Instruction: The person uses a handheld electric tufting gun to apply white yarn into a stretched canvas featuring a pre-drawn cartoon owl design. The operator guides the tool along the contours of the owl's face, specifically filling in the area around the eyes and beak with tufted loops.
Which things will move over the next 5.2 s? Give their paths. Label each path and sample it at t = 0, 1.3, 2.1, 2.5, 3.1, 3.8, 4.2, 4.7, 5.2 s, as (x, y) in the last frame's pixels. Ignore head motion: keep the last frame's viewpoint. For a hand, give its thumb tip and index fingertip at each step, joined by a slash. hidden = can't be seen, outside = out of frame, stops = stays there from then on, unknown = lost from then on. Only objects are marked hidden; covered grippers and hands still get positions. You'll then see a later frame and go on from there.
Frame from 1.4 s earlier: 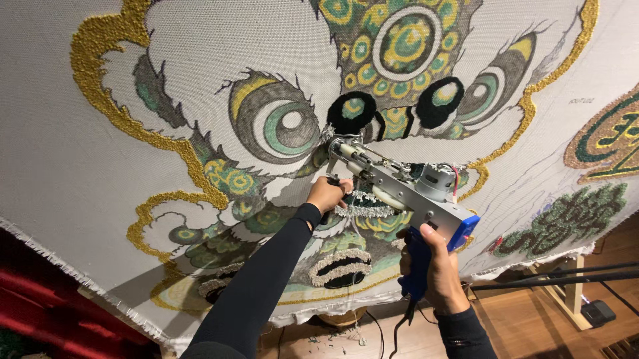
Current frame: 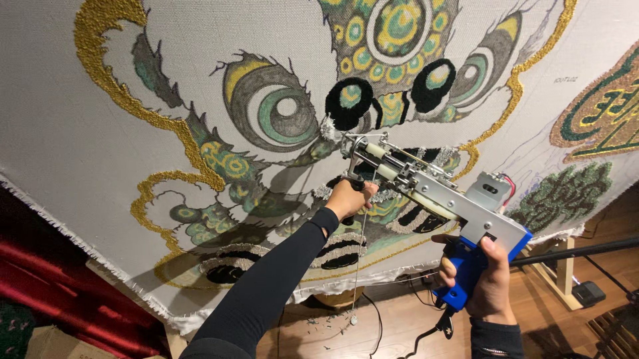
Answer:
silver and blue tufting gun: (447, 202) (422, 193) (413, 185) (412, 182) (417, 181) (445, 197) (437, 197) (433, 197) (421, 187)
left hand: (376, 189)/(376, 188) (358, 186)/(362, 188) (357, 178)/(354, 182) (357, 172)/(357, 175) (361, 171)/(358, 167) (378, 189)/(376, 192) (368, 190)/(371, 191) (365, 193)/(365, 195) (365, 182)/(361, 184)
right hand: (487, 240)/(435, 238) (451, 222)/(414, 227) (429, 214)/(399, 218) (428, 212)/(403, 223) (437, 212)/(404, 222) (486, 236)/(436, 234) (471, 234)/(435, 235) (464, 228)/(421, 231) (446, 217)/(410, 222)

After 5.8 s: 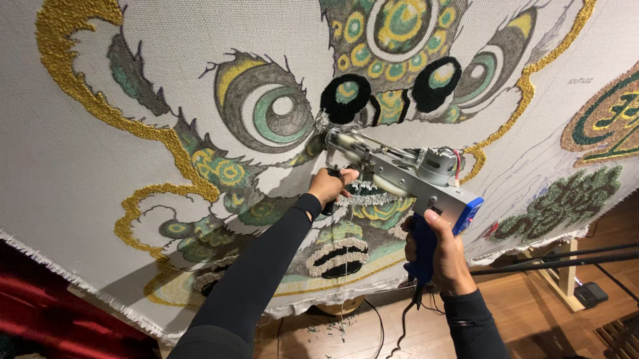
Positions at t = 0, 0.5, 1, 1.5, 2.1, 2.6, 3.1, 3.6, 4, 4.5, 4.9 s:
silver and blue tufting gun: (414, 185) (415, 185) (427, 191) (471, 210) (334, 230) (315, 258) (317, 251) (326, 253) (328, 246) (347, 226) (434, 223)
left hand: (357, 176)/(356, 176) (357, 173)/(355, 172) (366, 181)/(361, 176) (393, 206)/(396, 208) (283, 260)/(286, 263) (263, 278)/(269, 286) (268, 277)/(270, 287) (272, 278)/(274, 290) (272, 272)/(273, 284) (288, 251)/(286, 250) (363, 228)/(356, 222)
right hand: (430, 212)/(408, 228) (437, 215)/(409, 228) (453, 222)/(418, 227) (539, 241)/(477, 240) (378, 161)/(380, 166) (330, 144)/(342, 153) (320, 153)/(342, 152) (329, 135)/(343, 151) (338, 141)/(344, 155) (437, 196)/(393, 209) (459, 249)/(447, 248)

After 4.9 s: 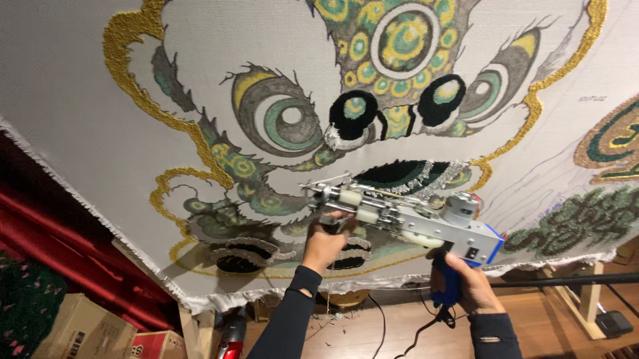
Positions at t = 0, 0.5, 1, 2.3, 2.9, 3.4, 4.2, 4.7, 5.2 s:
silver and blue tufting gun: (427, 227) (476, 230) (476, 232) (430, 225) (423, 217) (422, 217) (418, 214) (408, 208) (393, 205)
left hand: (355, 223)/(351, 218) (396, 224)/(374, 198) (396, 227)/(393, 231) (359, 213)/(353, 207) (359, 209)/(352, 202) (358, 206)/(353, 201) (355, 203)/(349, 200) (352, 196)/(343, 194) (334, 179)/(319, 191)
right hand: (450, 257)/(440, 255) (499, 267)/(476, 268) (502, 268)/(479, 272) (432, 261)/(431, 269) (424, 252)/(423, 258) (421, 250)/(419, 259) (414, 247)/(411, 254) (397, 237)/(398, 243) (374, 233)/(376, 239)

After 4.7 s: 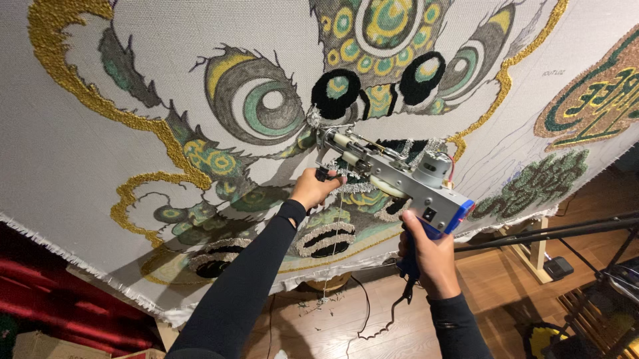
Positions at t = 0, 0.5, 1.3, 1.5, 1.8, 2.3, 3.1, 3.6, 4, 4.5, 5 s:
silver and blue tufting gun: (407, 185) (392, 185) (392, 181) (393, 181) (411, 185) (437, 194) (426, 194) (421, 189) (415, 184) (397, 178) (393, 177)
left hand: (345, 181)/(333, 180) (323, 166)/(309, 180) (325, 161)/(312, 173) (326, 163)/(315, 176) (349, 169)/(341, 165) (365, 182)/(367, 182) (357, 187)/(358, 191) (353, 185)/(355, 190) (347, 183)/(348, 186) (338, 174)/(340, 175) (335, 162)/(330, 174)
right hand: (407, 216)/(406, 222) (383, 216)/(384, 222) (386, 212)/(386, 219) (389, 214)/(385, 220) (414, 221)/(413, 233) (448, 233)/(428, 229) (433, 229)/(415, 226) (429, 226)/(412, 226) (421, 219)/(410, 224) (398, 212)/(401, 222) (393, 210)/(392, 216)

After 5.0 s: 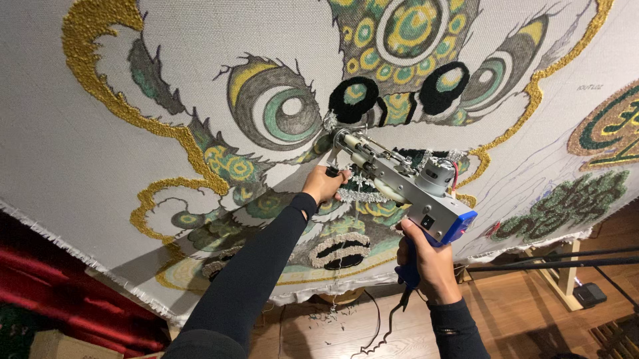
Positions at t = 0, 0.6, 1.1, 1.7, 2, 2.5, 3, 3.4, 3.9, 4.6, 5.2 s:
silver and blue tufting gun: (407, 189) (410, 190) (427, 194) (459, 210) (450, 210) (443, 207) (433, 201) (409, 193) (409, 192) (440, 202) (450, 212)
left hand: (349, 172)/(343, 184) (351, 171)/(344, 183) (366, 181)/(360, 172) (382, 198)/(380, 201) (376, 198)/(380, 197) (372, 198)/(372, 202) (363, 195)/(363, 203) (360, 180)/(359, 178) (356, 173)/(357, 172) (375, 188)/(375, 183) (379, 197)/(380, 196)
right hand: (405, 223)/(405, 230) (407, 224)/(405, 232) (428, 233)/(429, 243) (467, 252)/(454, 252) (456, 249)/(445, 251) (450, 246)/(437, 247) (440, 239)/(435, 246) (406, 229)/(410, 236) (402, 225)/(404, 233) (445, 244)/(443, 255) (459, 256)/(438, 251)

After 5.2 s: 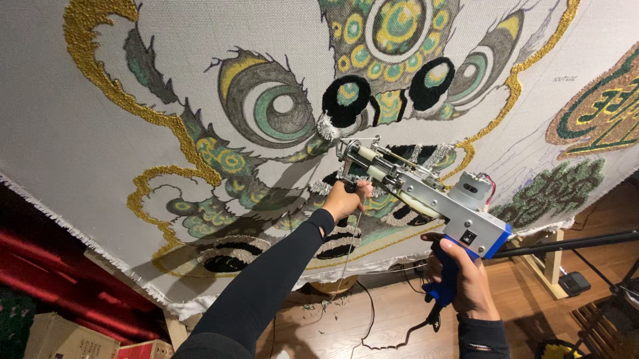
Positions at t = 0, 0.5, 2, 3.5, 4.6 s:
silver and blue tufting gun: (437, 202) (428, 199) (398, 182) (443, 201) (413, 184)
left hand: (369, 188)/(371, 188) (363, 191)/(364, 190) (347, 170)/(348, 167) (372, 187)/(373, 187) (359, 176)/(358, 174)
right hand: (444, 244)/(425, 240) (434, 238)/(414, 235) (390, 215)/(390, 222) (449, 242)/(436, 241) (413, 219)/(412, 228)

